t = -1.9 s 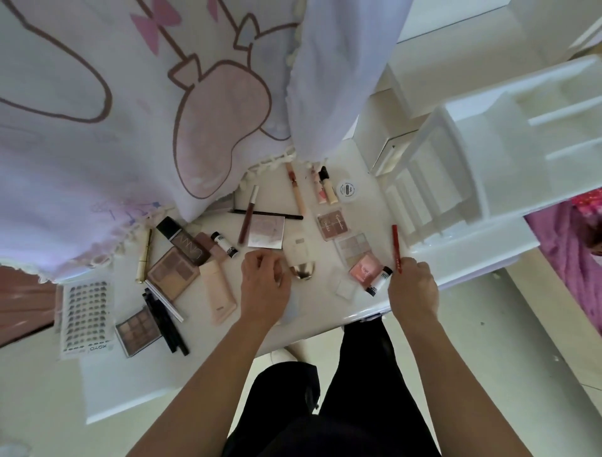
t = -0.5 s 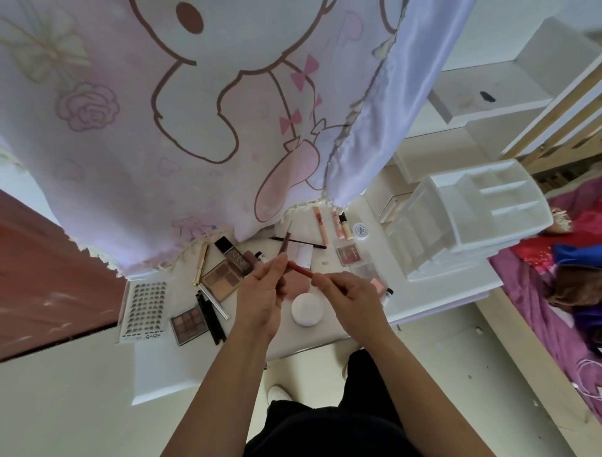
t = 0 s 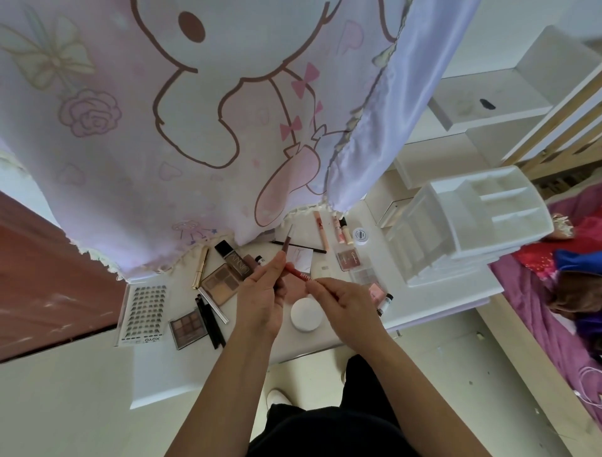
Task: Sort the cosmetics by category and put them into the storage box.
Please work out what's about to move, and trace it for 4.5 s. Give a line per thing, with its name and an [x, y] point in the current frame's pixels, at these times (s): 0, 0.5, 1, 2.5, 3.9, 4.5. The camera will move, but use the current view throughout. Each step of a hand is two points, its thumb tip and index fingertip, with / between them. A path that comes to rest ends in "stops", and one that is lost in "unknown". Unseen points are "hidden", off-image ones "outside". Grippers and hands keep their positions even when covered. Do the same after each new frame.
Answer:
red makeup pencil: [300, 275] [317, 282] [310, 279] [317, 239] [321, 231] [321, 231]
peach powder compact with mirror: [294, 288] [294, 288] [294, 288] [294, 288] [296, 284] [276, 285]
left hand: [285, 258]/[288, 261] [272, 249]/[269, 257] [286, 253]/[282, 261] [310, 227]/[306, 222] [308, 289]/[289, 271] [262, 274]/[289, 276]
right hand: [312, 282]/[304, 289] [325, 289]/[321, 277] [320, 286]/[316, 273] [327, 245]/[325, 243] [324, 286]/[329, 269] [326, 278]/[329, 264]

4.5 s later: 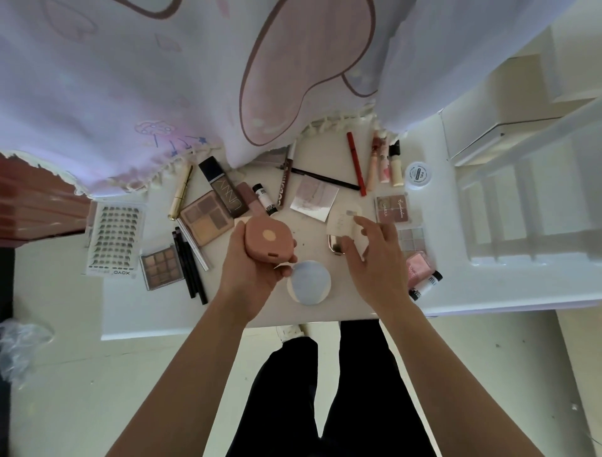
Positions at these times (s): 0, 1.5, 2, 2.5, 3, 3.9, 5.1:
peach powder compact with mirror: [269, 239] [285, 227] [296, 247] [307, 246] [332, 228] [377, 186] [410, 199]
long black makeup pencil: [324, 178] [324, 178] [324, 178] [324, 178] [324, 178] [320, 203] [340, 171]
brown lip gloss with silver cap: [285, 177] [285, 177] [285, 177] [285, 177] [285, 177] [288, 167] [293, 168]
white oval bottle with rose-gold cap: [344, 230] [348, 243] stops
square silver compact: [314, 198] [314, 198] [314, 198] [314, 198] [314, 198] [315, 209] [291, 198]
left hand: [248, 222]/[289, 230] [275, 214]/[299, 219] [286, 223]/[322, 226] [289, 228]/[322, 236] [309, 223]/[324, 219] [313, 222]/[313, 206] [326, 215]/[341, 209]
right hand: [346, 238]/[356, 217] [305, 243]/[306, 231] [317, 256]/[301, 209] [345, 186]/[338, 194] [357, 208]/[348, 208] [394, 182]/[386, 182] [429, 200]/[420, 200]

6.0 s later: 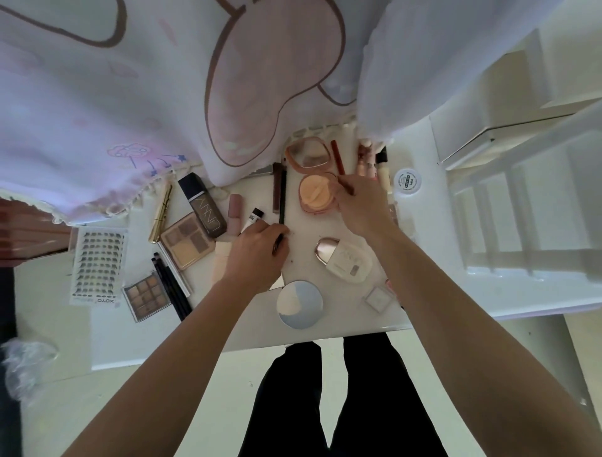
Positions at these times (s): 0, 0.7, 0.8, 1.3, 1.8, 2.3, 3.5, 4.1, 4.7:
long black makeup pencil: [283, 203] [278, 206] [280, 206] [264, 205] [286, 255] [216, 245] [278, 245] [349, 202] [339, 182]
brown lip gloss with silver cap: [277, 182] [277, 182] [277, 182] [277, 182] [277, 182] [277, 182] [277, 182] [277, 182] [270, 200]
left hand: [283, 240]/[284, 232] [279, 218]/[270, 221] [289, 224]/[274, 233] [253, 234]/[251, 236] [275, 257]/[266, 252] [223, 240]/[241, 249] [283, 229]/[285, 229] [286, 219]/[277, 213] [284, 230]/[280, 208]
right hand: [334, 181]/[332, 196] [338, 204]/[337, 197] [339, 216]/[337, 207] [334, 223]/[330, 221] [337, 196]/[319, 206] [418, 192]/[397, 192] [328, 275]/[325, 263] [363, 244]/[358, 243] [339, 214]/[349, 223]

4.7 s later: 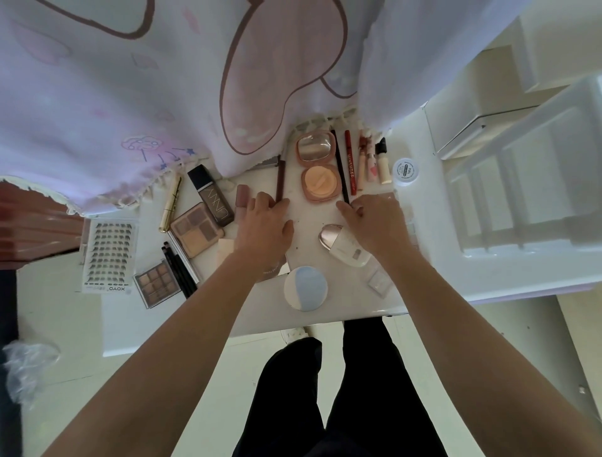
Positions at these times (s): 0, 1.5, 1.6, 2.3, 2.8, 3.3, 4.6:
brown lip gloss with silver cap: [280, 175] [288, 225] [289, 227] [272, 220] [278, 220] [278, 222] [294, 226]
left hand: [289, 217]/[284, 197] [273, 219]/[284, 212] [276, 218]/[288, 217] [263, 205]/[271, 215] [265, 203]/[272, 213] [262, 206]/[269, 215] [271, 212]/[278, 220]
right hand: [341, 201]/[351, 211] [321, 222]/[308, 205] [326, 219]/[315, 198] [301, 224]/[313, 217] [307, 234]/[307, 226] [313, 226]/[319, 216] [336, 231]/[340, 218]

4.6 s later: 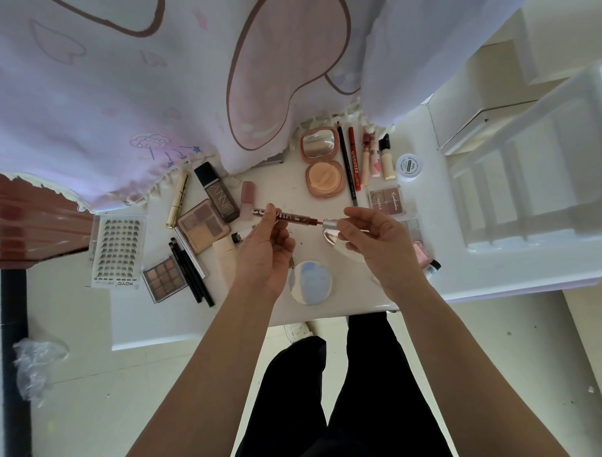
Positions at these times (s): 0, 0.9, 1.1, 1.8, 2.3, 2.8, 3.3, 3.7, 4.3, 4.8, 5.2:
brown lip gloss with silver cap: [299, 220] [291, 178] [301, 178] stops
small four-color eyeshadow palette: [385, 201] [385, 201] [385, 201] [387, 202] [387, 201] [347, 220] [345, 220] [345, 227] [335, 214] [344, 221] [357, 220]
left hand: [276, 207]/[283, 215] [291, 201]/[290, 192] [293, 199]/[298, 191] [306, 226]/[303, 208] [305, 219]/[300, 198] [354, 246]/[339, 193] [347, 245]/[342, 197] [350, 251]/[348, 205] [338, 237]/[325, 198] [320, 220]/[328, 217] [335, 227]/[341, 222]
right hand: [340, 225]/[344, 213] [353, 217]/[362, 202] [359, 222]/[362, 207] [372, 215]/[396, 193] [372, 211]/[384, 195] [354, 233]/[360, 221] [347, 227]/[351, 219] [351, 235]/[346, 223] [381, 215]/[376, 202] [391, 191]/[384, 183] [401, 195]/[400, 186]

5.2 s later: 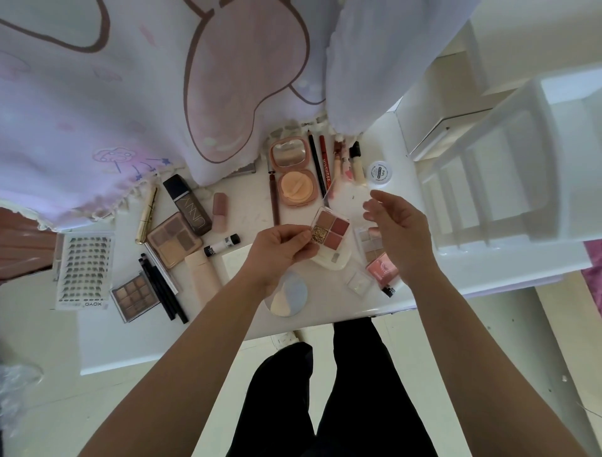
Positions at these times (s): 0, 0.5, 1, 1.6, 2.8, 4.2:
small four-color eyeshadow palette: [329, 229] [354, 211] [373, 215] [355, 212] [353, 199] hidden
small pink square blush: [383, 269] [383, 269] [383, 269] [383, 269] [280, 225] [198, 383]
small white tube with black ends: [393, 286] [393, 286] [393, 286] [393, 286] [379, 236] [222, 270]
left hand: [308, 236]/[313, 232] [336, 225]/[337, 221] [351, 196]/[353, 196] [333, 189]/[335, 185] [275, 226]/[270, 222] [120, 256]/[167, 305]
right hand: [370, 203]/[370, 194] [387, 219]/[382, 218] [389, 220]/[387, 211] [392, 218]/[389, 215] [380, 230]/[383, 212] [238, 316]/[232, 347]

